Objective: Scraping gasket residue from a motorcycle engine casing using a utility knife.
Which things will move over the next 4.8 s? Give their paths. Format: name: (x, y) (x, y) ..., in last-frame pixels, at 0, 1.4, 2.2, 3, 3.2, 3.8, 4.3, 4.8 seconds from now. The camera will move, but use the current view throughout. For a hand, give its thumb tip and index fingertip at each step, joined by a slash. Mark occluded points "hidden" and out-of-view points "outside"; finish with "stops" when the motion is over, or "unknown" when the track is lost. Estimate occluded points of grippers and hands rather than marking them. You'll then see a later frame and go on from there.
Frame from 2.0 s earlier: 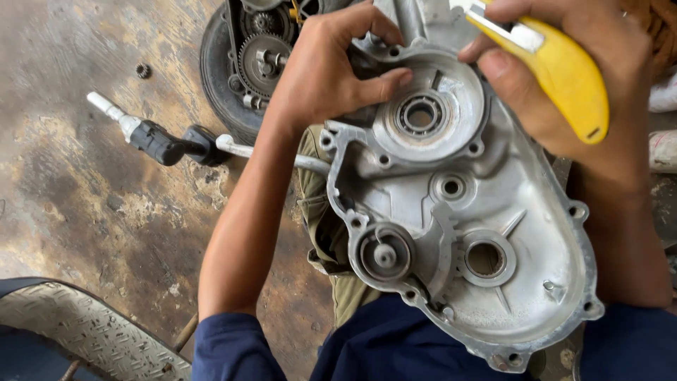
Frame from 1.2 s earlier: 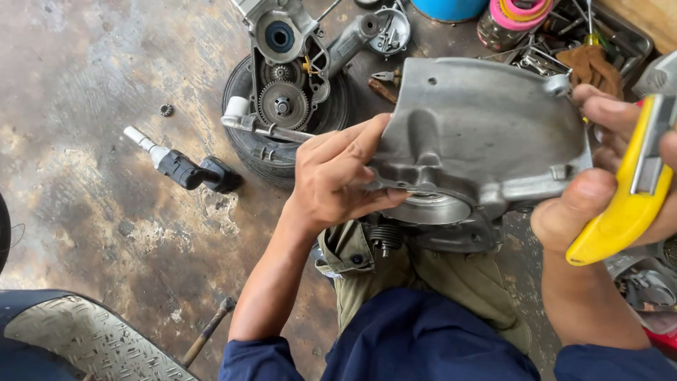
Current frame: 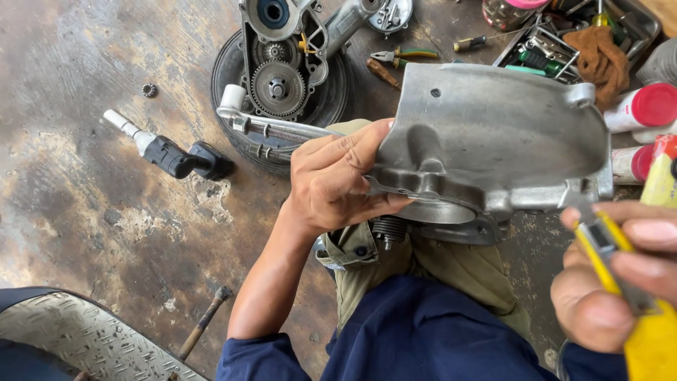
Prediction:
gray metal engine casing cover: (481, 153) (480, 155) (488, 153) (489, 151) (489, 151) (495, 144) (491, 130) (475, 133)
yellow utility knife: (635, 302) (578, 289) (557, 281) (551, 276) (559, 274) (604, 256) (573, 226) (551, 229)
left hand: (413, 185)/(394, 131) (415, 189)/(355, 188) (422, 183)/(364, 188) (425, 175)/(371, 186) (425, 175)/(371, 186) (436, 173)/(378, 199) (434, 153)/(389, 186) (425, 155)/(384, 184)
right hand: (593, 313)/(625, 256) (474, 227)/(484, 215) (479, 217)/(474, 204) (479, 213)/(474, 199) (481, 211)/(477, 199) (498, 215)/(505, 191) (478, 193)/(496, 175) (470, 190)/(486, 177)

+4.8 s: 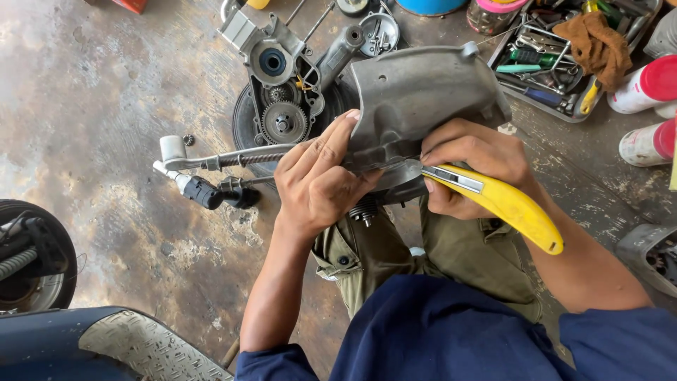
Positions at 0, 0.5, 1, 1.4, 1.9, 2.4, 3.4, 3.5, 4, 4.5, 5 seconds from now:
yellow utility knife: (497, 199) (489, 201) (472, 204) (473, 201) (473, 202) (471, 202) (480, 202) (478, 202) (477, 201) (476, 202) (544, 192)
right hand: (426, 175)/(429, 160) (421, 170)/(422, 161) (412, 176)/(406, 164) (411, 176)/(406, 163) (412, 177)/(405, 164) (413, 177)/(405, 164) (420, 179)/(409, 167) (419, 178)/(408, 166) (419, 179)/(409, 166) (416, 178)/(407, 166) (454, 180)/(455, 157)

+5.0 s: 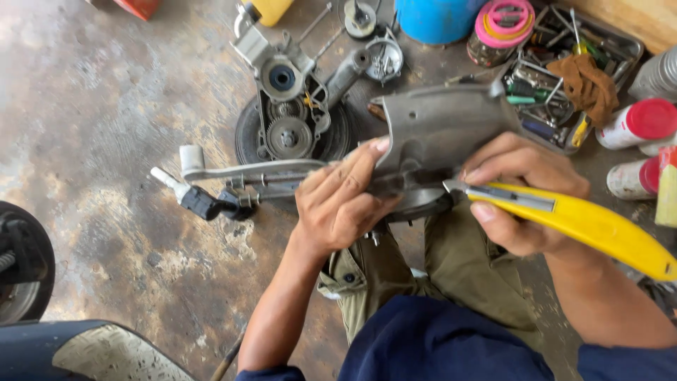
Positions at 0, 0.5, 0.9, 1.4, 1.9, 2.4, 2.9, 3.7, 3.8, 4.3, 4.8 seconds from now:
gray metal engine casing cover: (432, 148) (430, 149) (422, 144) (419, 143) (419, 143) (418, 143) (422, 143) (411, 147) (410, 147) (411, 145) (414, 143)
yellow utility knife: (566, 217) (520, 226) (533, 220) (513, 225) (500, 224) (497, 228) (493, 228) (533, 241) (540, 246) (498, 229) (509, 210)
left hand: (397, 174)/(366, 203) (398, 174)/(374, 189) (394, 188)/(389, 189) (393, 184)/(389, 177) (391, 175)/(372, 183) (391, 176)/(365, 186) (391, 177)/(364, 187) (387, 183)/(358, 183) (387, 183)/(358, 181) (387, 182)/(359, 176) (387, 174)/(356, 168)
right hand: (473, 201)/(475, 178) (446, 201)/(456, 185) (452, 193)/(470, 183) (444, 198)/(458, 186) (439, 199)/(449, 184) (434, 203)/(450, 191) (432, 205)/(447, 189) (469, 217)/(478, 207) (475, 219)/(485, 209) (445, 205)/(461, 189) (454, 195)/(467, 175)

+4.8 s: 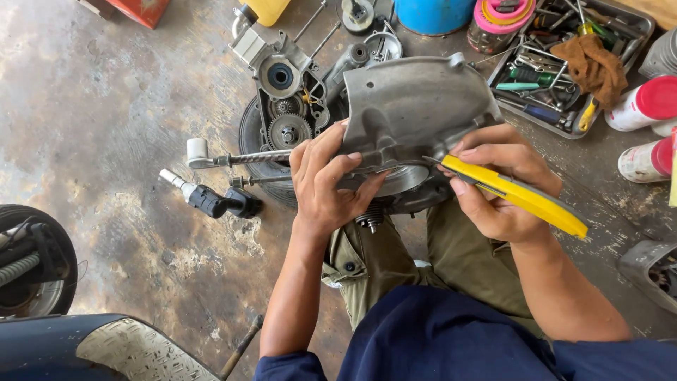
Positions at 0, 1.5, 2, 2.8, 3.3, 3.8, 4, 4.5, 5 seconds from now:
yellow utility knife: (512, 192) (498, 161) (521, 166) (506, 180) (493, 176) (504, 181) (501, 180) (517, 179) (560, 155)
left hand: (387, 161)/(354, 155) (393, 167)/(353, 180) (390, 170)/(351, 184) (390, 171)/(353, 184) (389, 169)/(357, 176) (389, 167)/(357, 174) (391, 167)/(356, 173) (389, 167)/(364, 167) (391, 169)/(355, 184)
right hand: (455, 179)/(467, 157) (428, 168)/(431, 143) (442, 174)/(446, 149) (428, 173)/(435, 148) (432, 178)/(430, 153) (433, 187)/(430, 163) (427, 185)/(425, 161) (439, 198)/(432, 170) (485, 172)/(487, 133)

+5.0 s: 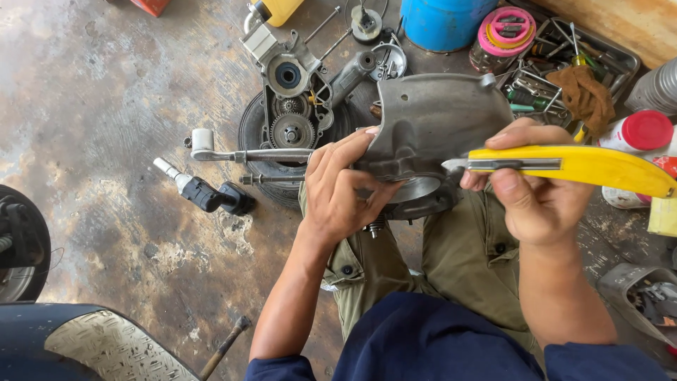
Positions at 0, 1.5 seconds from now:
gray metal engine casing cover: (432, 140) (419, 128)
yellow utility knife: (566, 165) (471, 191)
right hand: (496, 177)/(500, 142) (421, 178)/(420, 149)

